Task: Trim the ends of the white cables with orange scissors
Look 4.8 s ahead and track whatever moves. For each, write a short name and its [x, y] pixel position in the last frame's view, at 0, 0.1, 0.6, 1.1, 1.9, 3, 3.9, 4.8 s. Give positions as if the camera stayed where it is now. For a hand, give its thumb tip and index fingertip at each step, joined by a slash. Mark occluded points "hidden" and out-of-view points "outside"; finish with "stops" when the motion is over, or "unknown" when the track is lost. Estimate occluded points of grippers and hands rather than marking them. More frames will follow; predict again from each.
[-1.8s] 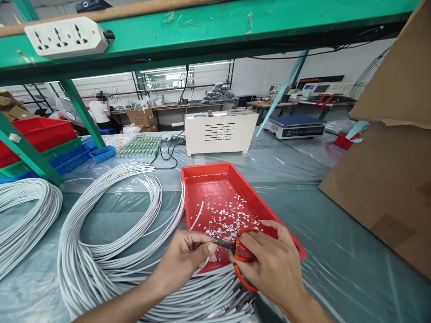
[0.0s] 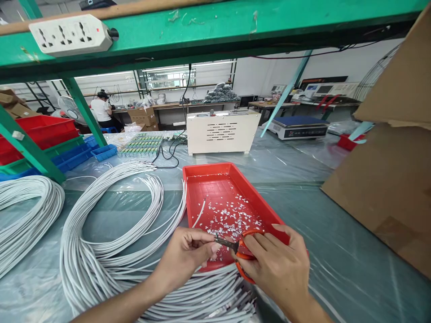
orange-handled scissors: [240, 250] [240, 250] [252, 252] [254, 267] [272, 239] [250, 234] [240, 247] [243, 257]
single white cable: [207, 256] [206, 256] [207, 264] [219, 256] [208, 240] hidden hidden hidden
left hand: [225, 245]/[223, 259] [224, 245]/[221, 259] [224, 264]/[232, 269] [223, 255]/[233, 268] [195, 244]/[197, 220] [194, 289]/[197, 280] outside outside
right hand: [239, 240]/[247, 251] [239, 241]/[248, 253] [243, 239]/[260, 260] [228, 252]/[228, 253] [256, 225]/[254, 229] [243, 236]/[239, 222] [236, 246]/[231, 232] [235, 264]/[228, 259]

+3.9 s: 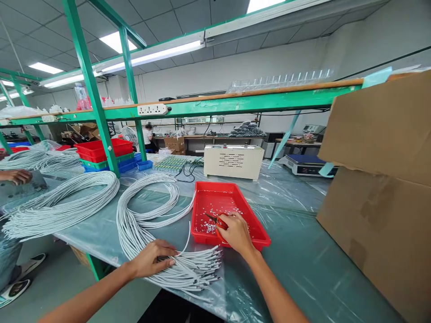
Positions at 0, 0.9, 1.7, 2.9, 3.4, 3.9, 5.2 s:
orange-handled scissors: [219, 223] [219, 229] [217, 228] hidden hidden [221, 226] [221, 206]
bunch of white cables: [188, 209] [188, 209] [188, 209] [188, 212] [186, 203] [193, 210] [200, 206]
left hand: [176, 261]/[182, 256] [222, 304]/[222, 261] [197, 265]/[206, 247] [183, 214]/[184, 199] [183, 210]/[186, 194] [183, 214]/[192, 202] [209, 199]/[210, 206]
right hand: [217, 222]/[215, 214] [213, 229]/[211, 231] [210, 227]/[213, 233] unknown

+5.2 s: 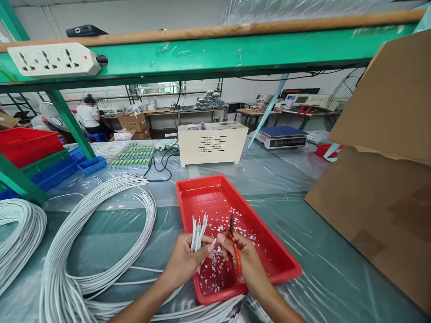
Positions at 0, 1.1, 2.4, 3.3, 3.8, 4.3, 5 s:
orange-handled scissors: [233, 243] [236, 268] [235, 268] [239, 272] [239, 271] [248, 281] [238, 266]
bunch of white cables: [196, 243] [198, 248] [198, 252] [192, 249] [197, 255] [199, 259] [201, 264]
left hand: [217, 244]/[217, 248] [215, 250]/[216, 262] [218, 254]/[222, 266] [215, 254]/[214, 256] [222, 263]/[229, 270] unknown
right hand: [220, 236]/[219, 243] [218, 261]/[244, 270] [223, 257]/[241, 274] [218, 259]/[237, 272] [237, 263]/[225, 266] [238, 281]/[246, 286] [223, 263]/[228, 270]

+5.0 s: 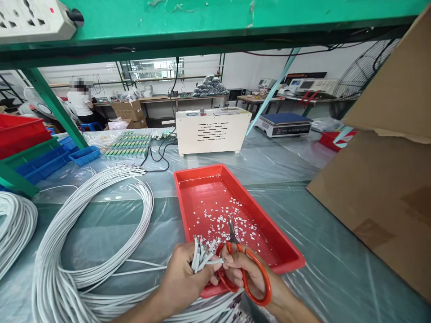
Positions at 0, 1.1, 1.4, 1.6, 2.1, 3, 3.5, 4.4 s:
orange-handled scissors: [240, 261] [242, 246] [244, 241] [245, 261] [240, 264] [239, 268] [239, 268] [233, 272]
bunch of white cables: [200, 260] [198, 249] [195, 246] [194, 245] [197, 250] [197, 248] [198, 250] [200, 253]
left hand: [218, 263]/[220, 273] [219, 259]/[221, 261] [218, 254]/[214, 260] [216, 253]/[211, 256] [217, 256]/[213, 261] [219, 251]/[217, 260] [218, 254]/[215, 261] [214, 253]/[215, 270]
right hand: [224, 258]/[229, 265] [234, 240]/[238, 247] [235, 238]/[239, 247] [220, 249]/[218, 245] [214, 257]/[218, 255] [218, 258]/[224, 259] [219, 260]/[220, 260] [224, 259]/[224, 268]

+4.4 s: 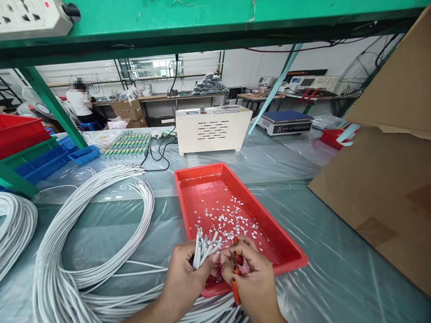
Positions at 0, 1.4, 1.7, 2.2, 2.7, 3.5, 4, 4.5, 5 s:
orange-handled scissors: [236, 272] [235, 252] [235, 249] [228, 250] [227, 251] [241, 255] [248, 262] [256, 269] [251, 252]
bunch of white cables: [201, 253] [199, 247] [190, 235] [191, 236] [190, 236] [193, 239] [194, 236] [204, 243] [201, 246]
left hand: [216, 253]/[217, 270] [222, 255]/[224, 263] [208, 239]/[211, 247] [211, 241]/[210, 250] [209, 240]/[209, 246] [215, 246]/[214, 245] [212, 245]/[210, 244] [222, 251]/[218, 255] [224, 251]/[219, 246]
right hand: [226, 259]/[226, 268] [219, 242]/[224, 254] [230, 241]/[238, 250] [226, 241]/[232, 250] [222, 241]/[231, 253] [222, 238]/[237, 259] unknown

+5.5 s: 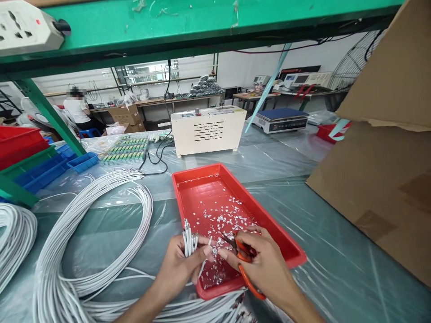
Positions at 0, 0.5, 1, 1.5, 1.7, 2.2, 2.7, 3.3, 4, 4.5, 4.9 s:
orange-handled scissors: [243, 257] [238, 265] [239, 266] [237, 271] [237, 272] [239, 270] [239, 271] [238, 279] [247, 272] [246, 267] [246, 267]
bunch of white cables: [190, 244] [191, 247] [193, 248] [192, 256] [196, 261] [193, 249] [194, 249] [193, 252] [199, 263] [195, 251] [197, 255]
left hand: [214, 247]/[216, 246] [213, 248]/[214, 262] [215, 249]/[216, 269] [211, 254]/[207, 263] [208, 254]/[210, 266] [213, 254]/[213, 269] [215, 259]/[218, 269] [221, 263]/[222, 270] [218, 268]/[225, 276] [219, 258]/[217, 271] [219, 260]/[217, 269]
right hand: [225, 249]/[247, 261] [221, 255]/[249, 269] [224, 254]/[250, 267] [219, 262]/[248, 276] [220, 260]/[248, 276] [226, 258]/[251, 274] [223, 264]/[248, 274] [244, 264]/[231, 276] [222, 271]/[230, 281] [220, 260]/[217, 261] [216, 259]/[216, 259]

